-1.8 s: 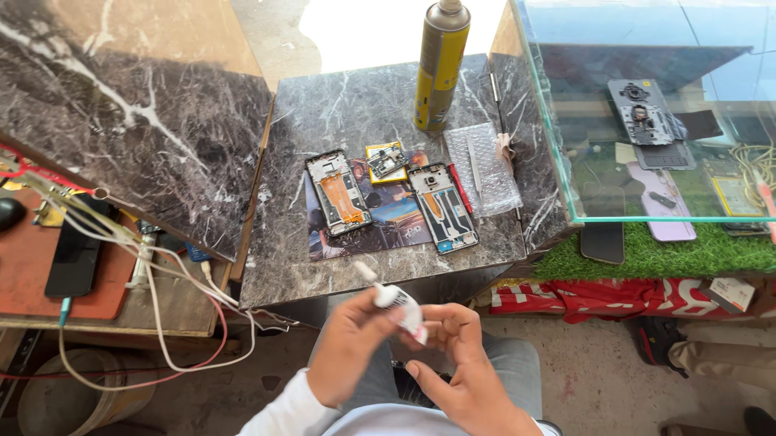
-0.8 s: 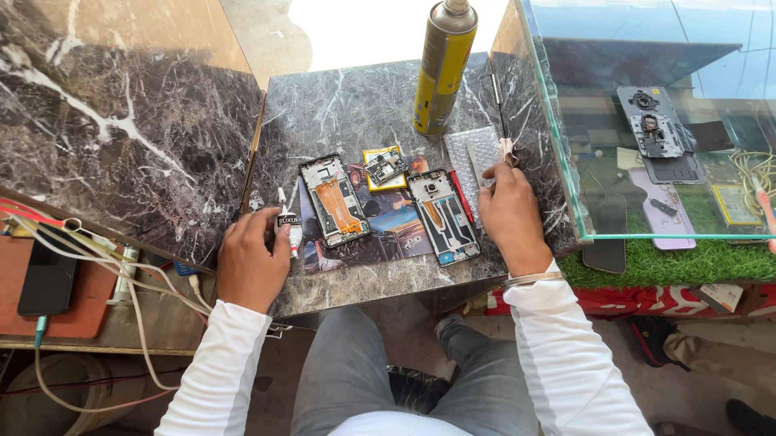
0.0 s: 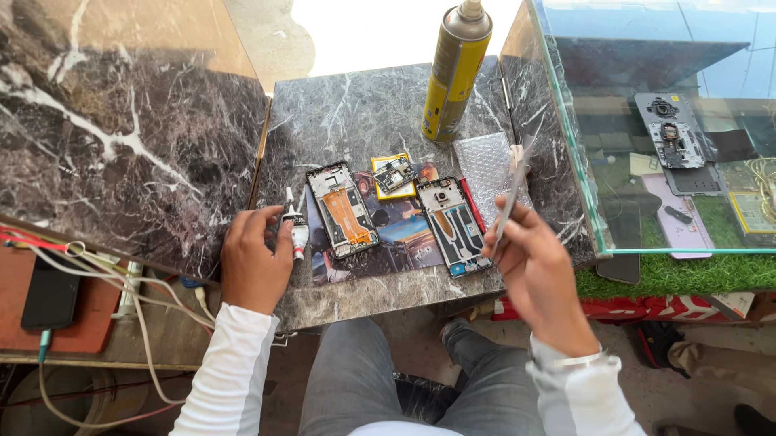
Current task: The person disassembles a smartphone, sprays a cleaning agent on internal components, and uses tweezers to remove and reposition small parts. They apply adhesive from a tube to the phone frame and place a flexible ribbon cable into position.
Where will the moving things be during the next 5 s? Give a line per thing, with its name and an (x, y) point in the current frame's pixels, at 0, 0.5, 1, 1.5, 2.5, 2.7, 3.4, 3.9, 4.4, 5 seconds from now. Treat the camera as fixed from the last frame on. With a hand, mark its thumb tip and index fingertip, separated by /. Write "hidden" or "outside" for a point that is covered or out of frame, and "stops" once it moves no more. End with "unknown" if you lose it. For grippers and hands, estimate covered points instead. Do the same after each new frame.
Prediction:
metal tweezers: (509, 203) (513, 249) (484, 246) (473, 245) (489, 239) stops
left hand: (290, 223)/(278, 211) (417, 200)/(410, 196) (410, 201)/(407, 197) (417, 219)/(419, 213) (414, 211)/(420, 203) (411, 216)/(422, 206) (412, 220)/(421, 211) stops
right hand: (511, 224)/(500, 201) (480, 242)/(488, 230) (455, 235)/(460, 222) (445, 238)/(452, 223) (461, 231)/(468, 222) stops

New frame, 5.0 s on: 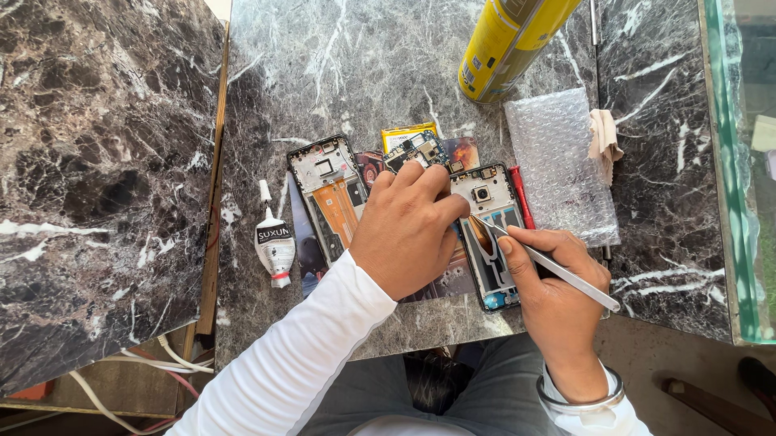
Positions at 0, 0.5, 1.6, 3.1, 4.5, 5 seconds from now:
metal tweezers: (547, 264) (544, 265) (539, 269) (538, 268) (566, 264) (561, 277)
left hand: (447, 229)/(457, 215) (447, 230)/(457, 217) (448, 224)/(457, 220) (443, 225)/(457, 210) (440, 227)/(460, 220) (427, 306)/(440, 296)
right hand: (505, 241)/(516, 229) (501, 243)/(512, 230) (495, 248)/(505, 235) (494, 248)/(505, 235) (530, 240)/(541, 229) (537, 245)/(532, 231)

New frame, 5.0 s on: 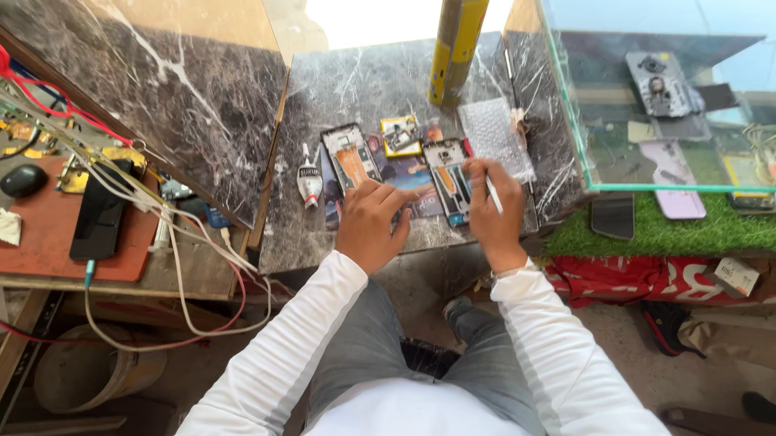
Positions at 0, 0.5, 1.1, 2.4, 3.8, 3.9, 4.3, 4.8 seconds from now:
metal tweezers: (491, 190) (481, 199) (478, 196) (509, 172) (533, 183) (542, 186) (517, 189) (498, 190)
phone frame with blue adhesive strips: (451, 180) (451, 180) (444, 183) (426, 198) (426, 205) stops
left hand: (407, 211)/(414, 200) (419, 197)/(420, 183) (439, 213)/(424, 195) (405, 184)/(410, 175) (394, 169)/(391, 157) (394, 169)/(391, 159) (398, 170)/(394, 164) (398, 177)/(395, 173)
right hand: (472, 166)/(470, 164) (464, 181)/(465, 175) (460, 185)/(462, 175) (497, 172)/(494, 155) (512, 171)/(507, 163) (515, 172)/(509, 166) (502, 216)/(505, 201) (493, 213)/(511, 182)

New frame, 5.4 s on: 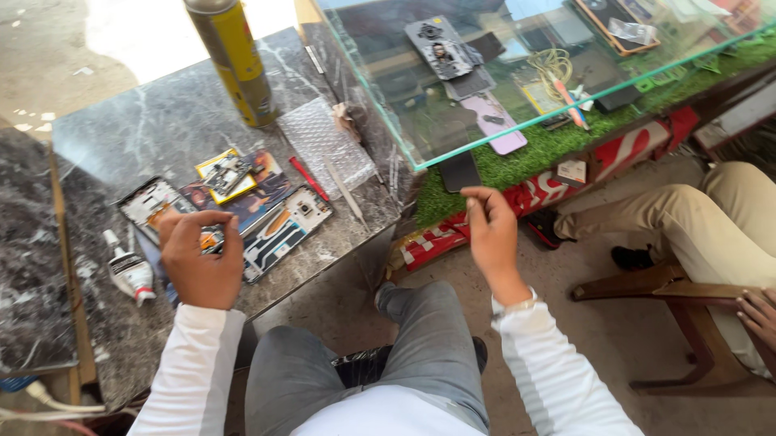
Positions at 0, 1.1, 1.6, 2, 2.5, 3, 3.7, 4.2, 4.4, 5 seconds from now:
small clear plastic bag: (632, 31) (632, 31) (632, 31) (470, 111) (262, 215) (259, 212) (267, 221) (267, 222) (268, 218) (260, 219)
left hand: (232, 221)/(226, 221) (227, 228)/(223, 228) (227, 222)/(221, 225) (231, 218)/(224, 217) (239, 218)/(226, 202) (251, 221)/(243, 215) (258, 229)/(248, 225) (270, 230)/(254, 227) (269, 228)/(255, 221) (251, 223)/(246, 221)
right hand: (467, 202)/(463, 191) (505, 168)/(506, 157) outside (609, 20)/outside (280, 218)/(270, 187) (272, 214)/(276, 180) (275, 224)/(275, 204) (274, 223)/(277, 207) (276, 221)/(278, 206) (268, 227)/(267, 214)

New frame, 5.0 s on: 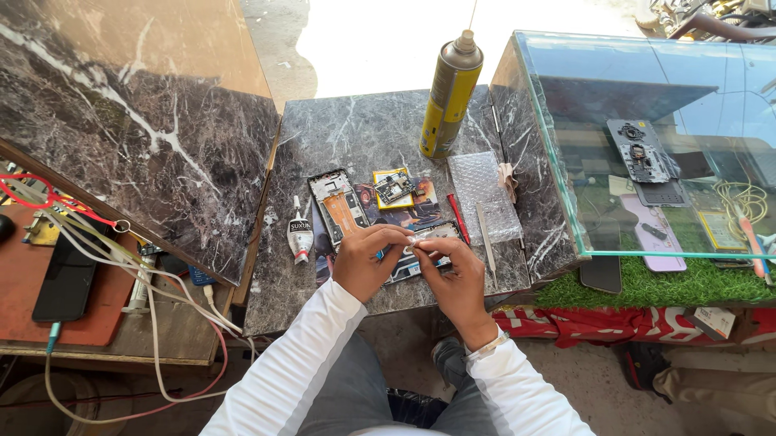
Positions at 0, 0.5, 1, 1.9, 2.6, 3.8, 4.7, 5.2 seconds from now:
small clear plastic bag: (412, 242) (417, 239) (418, 226) (408, 212) (395, 205) stops
left hand: (405, 243)/(404, 241) (400, 242)/(397, 236) (401, 234)/(402, 220) (392, 225)/(390, 208) (391, 222)/(385, 193) (393, 222)/(379, 204) (388, 216)/(366, 203) (387, 217)/(369, 204)
right hand: (416, 252)/(422, 242) (426, 245)/(433, 232) (435, 238)/(442, 221) (423, 205)/(428, 187) (407, 208)/(398, 184) (402, 206)/(399, 189) (404, 221)/(400, 199) (403, 212)/(402, 195)

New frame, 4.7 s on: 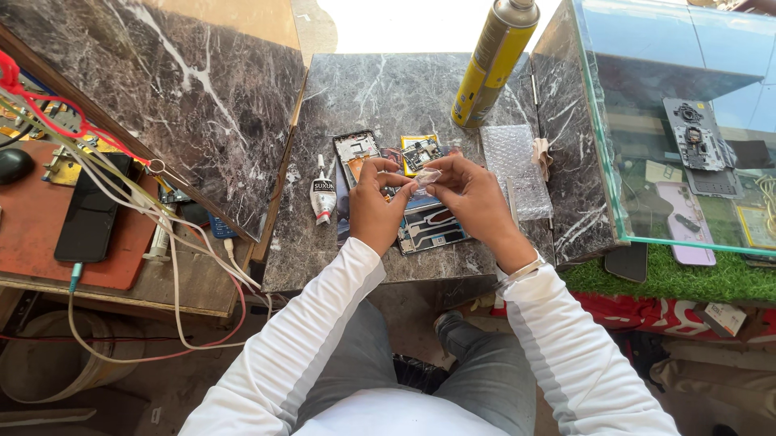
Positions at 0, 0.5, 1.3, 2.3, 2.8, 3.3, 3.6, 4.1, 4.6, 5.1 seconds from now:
phone frame with blue adhesive strips: (435, 229) (435, 229) (435, 229) (447, 223) (447, 223) (434, 229) (432, 230) (430, 230) (453, 224) (452, 227)
small clear plastic bag: (426, 179) (425, 176) (537, 151) (532, 200) (532, 200) (532, 200) (532, 200) (532, 200) hidden hidden
left hand: (415, 184)/(393, 169) (414, 185)/(396, 170) (384, 178)/(378, 166) (424, 249)/(407, 194) (422, 256)/(409, 194) (424, 260)/(406, 200) (423, 261)/(398, 199) (423, 261)/(402, 205) (416, 252)/(422, 204) (419, 249)/(434, 209)
right hand: (431, 190)/(429, 168) (432, 180)/(432, 162) (532, 160)/(543, 138) (482, 247)/(486, 236) (476, 253)/(479, 242) (438, 214)/(438, 193) (410, 201)/(406, 183) (412, 203)/(420, 172) (504, 175)/(526, 157) (492, 195)/(511, 179)

